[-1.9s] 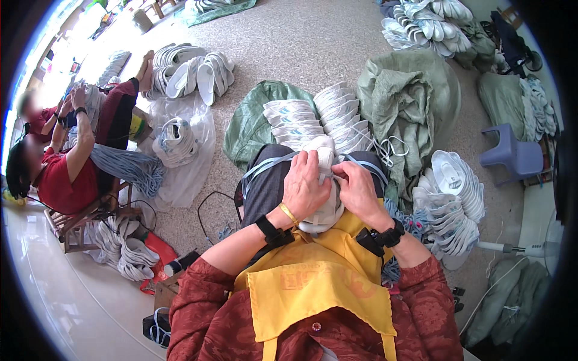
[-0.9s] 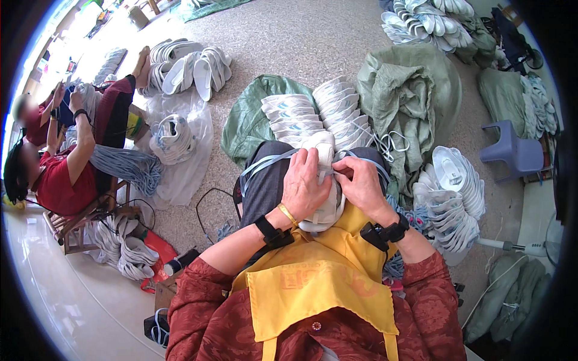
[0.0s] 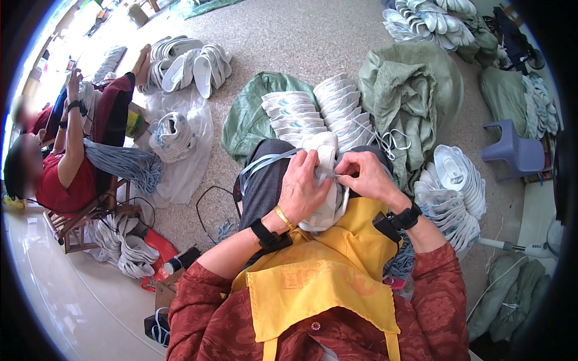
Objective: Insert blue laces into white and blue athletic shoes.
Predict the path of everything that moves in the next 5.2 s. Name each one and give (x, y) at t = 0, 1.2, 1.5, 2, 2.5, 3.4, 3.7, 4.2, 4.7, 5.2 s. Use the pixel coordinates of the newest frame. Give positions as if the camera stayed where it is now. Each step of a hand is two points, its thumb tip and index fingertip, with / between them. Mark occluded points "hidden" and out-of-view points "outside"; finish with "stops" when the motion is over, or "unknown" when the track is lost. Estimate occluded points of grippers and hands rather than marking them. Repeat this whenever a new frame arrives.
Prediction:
light blue shoelace: (331, 174) (320, 168) (317, 166) (317, 166) (317, 161) (318, 162) (316, 162) (338, 178) (341, 171) (343, 164)
left hand: (326, 179)/(316, 165) (326, 174)/(312, 160) (310, 185)/(309, 164) (312, 171)/(310, 158) (313, 173)/(311, 159) (308, 170)/(314, 161) (307, 168)/(308, 157) (328, 188)/(330, 178) (335, 176)/(332, 177) (341, 175)/(337, 178)
right hand: (340, 178)/(339, 173) (336, 176)/(337, 173) (333, 182)/(334, 179) (324, 180)/(324, 177) (320, 171)/(325, 169) (318, 168)/(323, 166) (321, 169)/(327, 169) (358, 208)/(364, 210) (363, 161)/(360, 157) (351, 157)/(342, 158)

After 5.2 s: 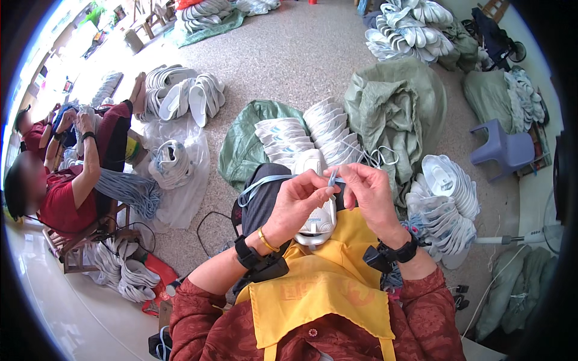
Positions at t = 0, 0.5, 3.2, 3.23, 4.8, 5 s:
light blue shoelace: (332, 180) (333, 180) (311, 194) (311, 194) (313, 188) (313, 188)
left hand: (331, 190)/(328, 193) (331, 191)/(326, 196) (213, 234)/(210, 241) (208, 231)/(206, 239) (301, 188)/(303, 181) (301, 189)/(306, 181)
right hand: (339, 173)/(331, 174) (332, 187)/(327, 182) (345, 238)/(344, 231) (346, 239)/(345, 232) (329, 185)/(325, 181) (327, 184)/(324, 181)

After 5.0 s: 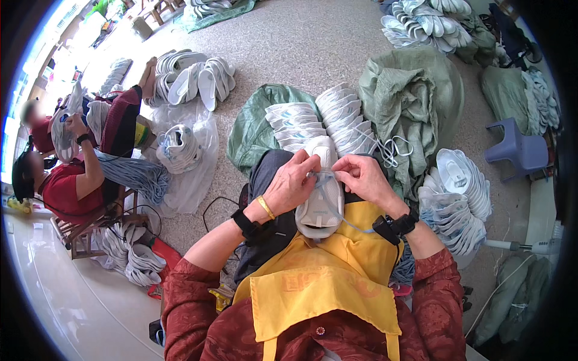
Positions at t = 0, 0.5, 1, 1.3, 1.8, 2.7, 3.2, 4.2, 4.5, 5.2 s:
left hand: (308, 178)/(314, 170) (305, 167)/(304, 163) (304, 174)/(309, 166) (313, 176)/(307, 170) (310, 175)/(305, 173) (309, 177)/(307, 173) (312, 172)/(308, 174) (307, 171)/(305, 167) (306, 168)/(304, 164) (311, 181)/(306, 176)
right hand: (337, 174)/(334, 170) (335, 165)/(333, 163) (337, 173)/(332, 167) (335, 170)/(328, 165) (334, 165)/(334, 163) (336, 155)/(331, 158) (334, 165)/(332, 160) (335, 208)/(341, 202) (333, 198)/(338, 195) (377, 211)/(380, 214)

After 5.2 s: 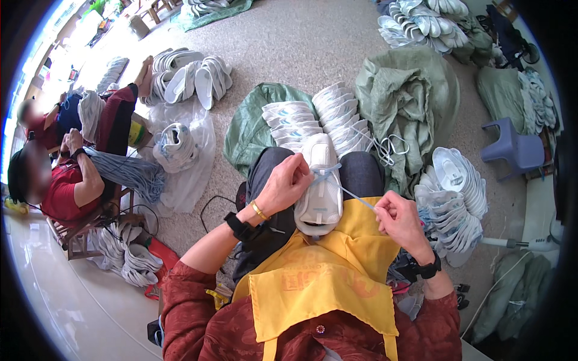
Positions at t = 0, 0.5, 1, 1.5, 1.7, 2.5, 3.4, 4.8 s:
left hand: (309, 178)/(304, 174) (308, 187)/(301, 181) (293, 210)/(283, 204) (291, 208)/(291, 202) (291, 210)/(293, 206) (283, 202)/(279, 196) (166, 207)/(162, 208) (108, 211)/(106, 213)
right hand: (375, 208)/(379, 210) (338, 167)/(340, 161) (336, 185)/(340, 182) (332, 188)/(336, 182) (331, 185)/(333, 179) (350, 190)/(351, 184) (444, 197)/(442, 191) (491, 216)/(489, 215)

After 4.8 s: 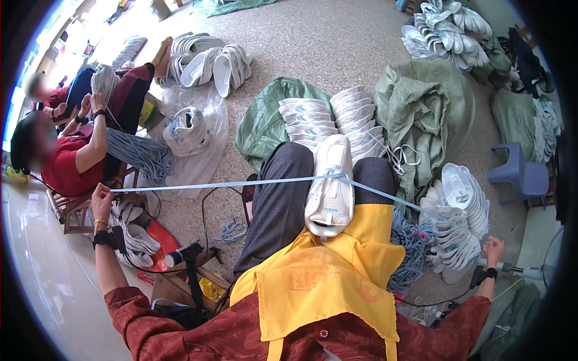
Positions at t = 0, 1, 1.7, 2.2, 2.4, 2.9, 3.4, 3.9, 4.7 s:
left hand: (110, 188)/(108, 191) (252, 222)/(246, 220) (307, 197)/(299, 194) (313, 182)/(303, 182) (317, 173)/(307, 172) (320, 169)/(310, 167) stops
right hand: (491, 238)/(489, 236) (390, 216)/(384, 211) (361, 189)/(358, 184) (341, 191)/(337, 184) (340, 179)/(335, 168) (361, 189)/(356, 185) (362, 188)/(358, 179) (363, 184)/(360, 174) (356, 176)/(354, 170)

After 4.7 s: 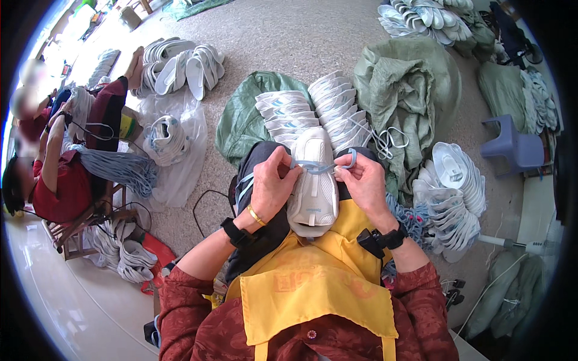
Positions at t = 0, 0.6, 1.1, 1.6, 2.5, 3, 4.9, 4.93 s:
light blue shoelace: (315, 167) (313, 166) (314, 168) (315, 168) (314, 168) (315, 168) (323, 180) (325, 180)
left hand: (299, 168)/(286, 166) (298, 169)/(284, 166) (301, 173)/(293, 170) (303, 182)/(297, 171) (302, 182)/(299, 172) (302, 179)/(299, 172) (310, 174)/(310, 169) (313, 176)/(314, 171)
right hand: (339, 169)/(336, 163) (335, 167)/(341, 165) (333, 178)/(336, 170) (336, 180)/(337, 174) (333, 177)/(333, 174) (335, 181)/(333, 178) (353, 198)/(363, 202) (350, 193)/(360, 197)

